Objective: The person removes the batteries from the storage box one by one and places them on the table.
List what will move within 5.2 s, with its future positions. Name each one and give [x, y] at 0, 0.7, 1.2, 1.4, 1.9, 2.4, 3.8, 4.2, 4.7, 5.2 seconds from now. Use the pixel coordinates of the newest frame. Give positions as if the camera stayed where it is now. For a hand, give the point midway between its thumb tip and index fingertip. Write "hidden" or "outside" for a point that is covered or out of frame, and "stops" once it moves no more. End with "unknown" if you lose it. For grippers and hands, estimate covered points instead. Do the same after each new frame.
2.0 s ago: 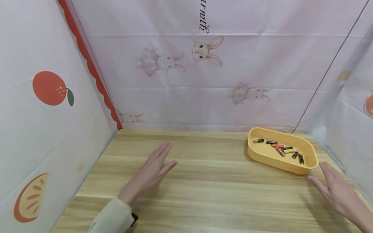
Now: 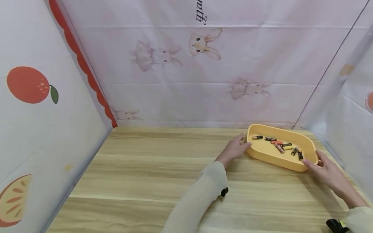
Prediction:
yellow plastic storage box: [282, 148] [280, 148] [273, 151] [270, 152] [260, 155] [247, 159] [217, 169] [210, 174] [200, 178] [193, 184]
maroon battery: [279, 148] [277, 149] [271, 152] [268, 152] [259, 155] [247, 159] [220, 169] [213, 173] [205, 177] [199, 182]
black and silver battery: [294, 151] [292, 151] [286, 153] [283, 154] [273, 156] [262, 160] [235, 168] [228, 172] [220, 174] [215, 180]
yellow battery: [288, 148] [286, 148] [279, 150] [276, 151] [267, 153] [256, 157] [229, 165] [221, 169] [213, 172] [208, 177]
left hand: [245, 137] [246, 139] [241, 142] [238, 143] [229, 148] [216, 153] [184, 169] [176, 175] [165, 181] [157, 187]
right hand: [307, 154] [304, 154] [299, 157] [295, 158] [285, 161] [272, 166] [243, 175] [235, 179] [227, 183] [220, 189]

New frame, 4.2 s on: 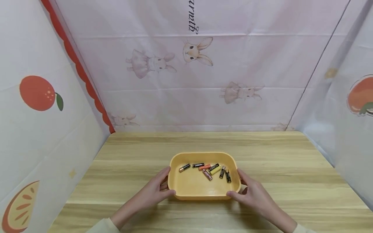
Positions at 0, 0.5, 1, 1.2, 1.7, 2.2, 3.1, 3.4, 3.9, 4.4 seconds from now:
yellow plastic storage box: [205, 175] [195, 180] [188, 186] [185, 188] [177, 193] stops
maroon battery: [207, 175] [200, 178] [194, 184] [191, 186] [184, 192] [182, 190] [182, 190] [182, 190] [180, 188] [177, 194]
black and silver battery: [222, 173] [214, 176] [209, 181] [207, 184] [201, 188] stops
yellow battery: [216, 170] [208, 173] [202, 178] [200, 181] [194, 185] stops
left hand: [172, 177] [161, 183] [153, 189] [150, 192] [142, 197] [139, 198] stops
right hand: [229, 180] [221, 184] [215, 190] [211, 194] [205, 198] [203, 195] [185, 183] [181, 187] [181, 191] [178, 195]

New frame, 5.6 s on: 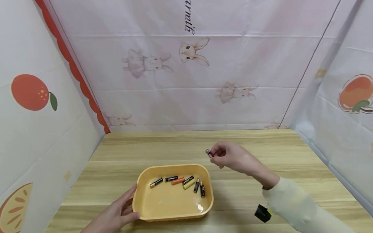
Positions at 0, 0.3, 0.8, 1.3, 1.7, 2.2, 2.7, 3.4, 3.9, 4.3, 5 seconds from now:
maroon battery: [210, 154] [225, 151] [229, 169] [223, 176] [222, 181] stops
right hand: [208, 160] [222, 157] [224, 172] [220, 181] [219, 185] [219, 184] [219, 182] [221, 177] [211, 166] [197, 165] [192, 188]

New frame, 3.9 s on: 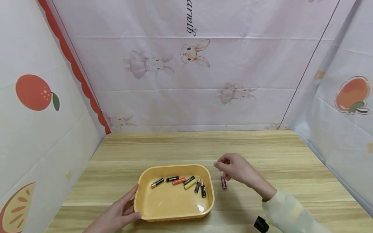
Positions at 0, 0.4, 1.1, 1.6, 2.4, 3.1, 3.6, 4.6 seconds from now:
black and silver battery: [198, 186] [198, 186] [198, 186] [193, 184] [186, 182] [187, 170] [207, 155] [237, 148]
right hand: [212, 166] [198, 164] [192, 188] [190, 187] [185, 186] [184, 174] [203, 159] [231, 151]

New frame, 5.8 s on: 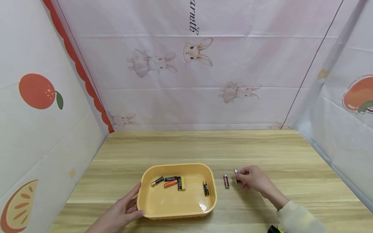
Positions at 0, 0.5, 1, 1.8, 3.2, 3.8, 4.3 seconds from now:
right hand: [232, 178] [231, 183] [231, 183] [231, 173] [181, 185] [184, 188] [184, 187]

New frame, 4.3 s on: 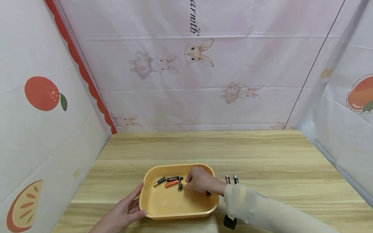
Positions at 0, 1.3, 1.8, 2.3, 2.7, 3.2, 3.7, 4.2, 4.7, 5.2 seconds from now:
yellow battery: [184, 184] [222, 146] [239, 150] [247, 160] [248, 168] [245, 179] [243, 181] stops
right hand: [185, 187] [217, 149] [234, 152] [242, 160] [242, 170] [241, 181] [240, 183] [241, 183] [240, 172] [212, 160]

